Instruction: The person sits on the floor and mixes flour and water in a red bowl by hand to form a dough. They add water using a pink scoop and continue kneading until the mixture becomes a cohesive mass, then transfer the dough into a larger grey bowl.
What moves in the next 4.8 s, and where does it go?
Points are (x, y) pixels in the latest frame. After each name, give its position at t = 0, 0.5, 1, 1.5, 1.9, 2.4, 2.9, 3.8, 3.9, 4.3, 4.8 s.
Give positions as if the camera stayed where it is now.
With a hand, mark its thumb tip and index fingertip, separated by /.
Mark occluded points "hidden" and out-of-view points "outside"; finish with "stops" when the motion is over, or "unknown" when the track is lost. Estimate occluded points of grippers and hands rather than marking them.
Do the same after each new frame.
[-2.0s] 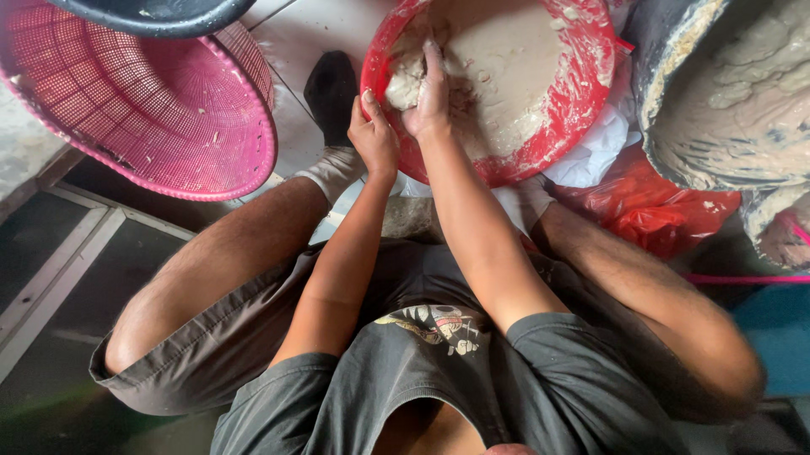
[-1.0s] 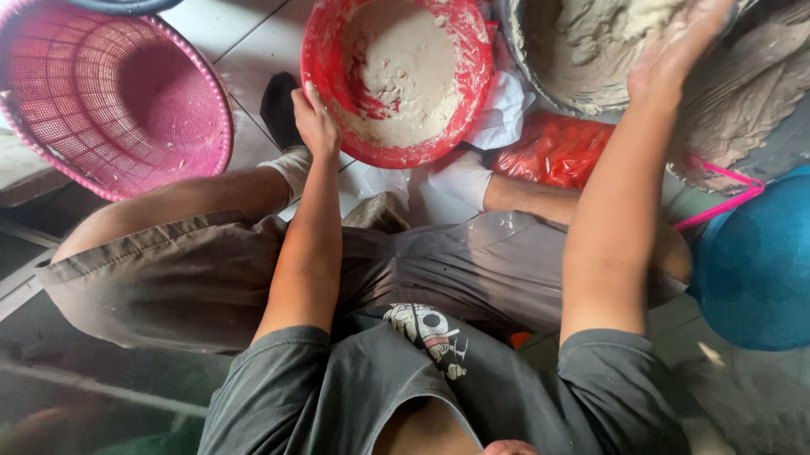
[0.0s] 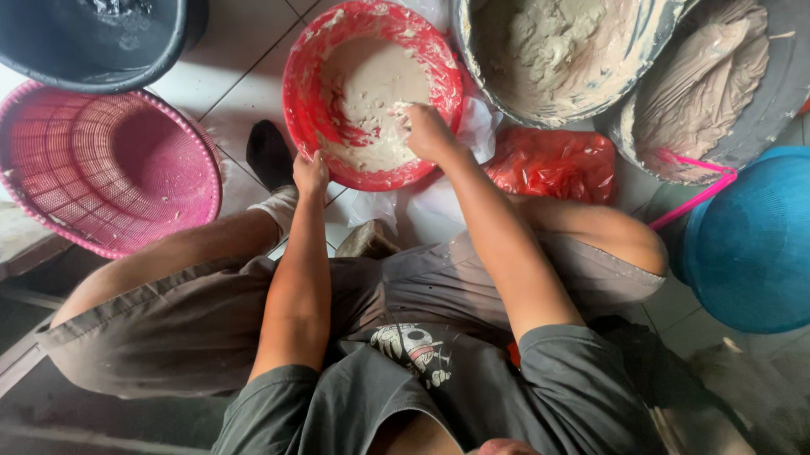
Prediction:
red plastic bowl: (372, 95) (373, 95) (340, 81) (408, 25) (406, 33) (381, 43) (360, 64) outside outside outside outside
left hand: (323, 139)/(319, 134) (335, 144)/(332, 130) (281, 123)/(275, 112) (295, 80)/(282, 58) (301, 85)/(288, 64) (298, 95)/(286, 76) (301, 117)/(293, 96) (556, 51)/outside (517, 31)/outside outside (387, 12)/(394, 23)
right hand: (398, 126)/(381, 109) (431, 122)/(452, 102) (394, 110)/(401, 89) (445, 81)/(460, 54) (446, 89)/(458, 63) (435, 94)/(449, 63) (423, 107)/(439, 86) (760, 203)/(737, 185) (802, 199)/(778, 177) outside/(807, 151) outside

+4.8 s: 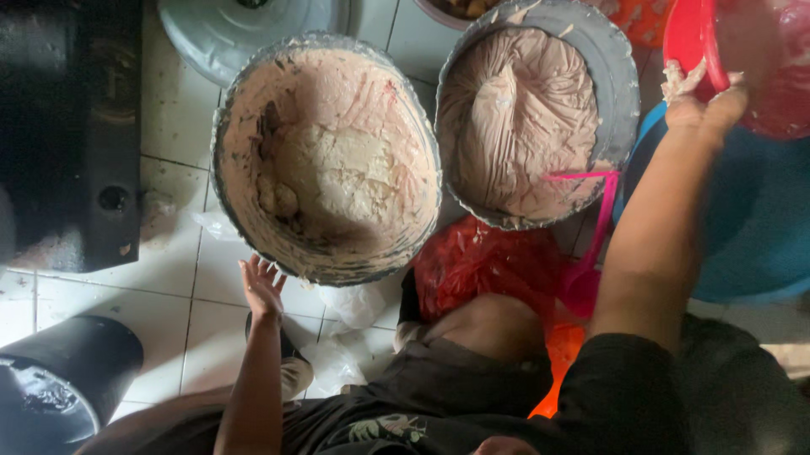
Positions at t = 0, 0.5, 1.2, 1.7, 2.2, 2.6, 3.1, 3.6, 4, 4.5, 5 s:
red plastic bowl: (749, 53) (725, 33) (728, 45) (705, 46) (666, 48) (666, 48) (666, 48) hidden hidden hidden hidden
small wooden stool: (352, 381) (352, 381) (352, 381) (352, 381) (352, 381) (352, 381) (352, 381) (352, 381) (352, 381) (352, 381) (335, 410)
left hand: (235, 255)/(259, 238) (221, 281)/(232, 274) (283, 296)/(279, 293) (379, 341)/(369, 344) (385, 312)/(375, 315) (320, 286)/(313, 286) (278, 291)/(269, 282) (390, 332)/(387, 325) (394, 313)/(389, 302) outside (334, 412)/(322, 424)
right hand: (746, 56)/(686, 48) (743, 11)/(736, 15) (713, 19)/(725, 18) (514, 89)/(515, 75) (358, 207)/(352, 192) (364, 198)/(374, 164) (359, 195)/(330, 133) (376, 196)/(360, 148) (378, 187)/(370, 152) (360, 190)/(345, 142) (375, 186)/(364, 139)

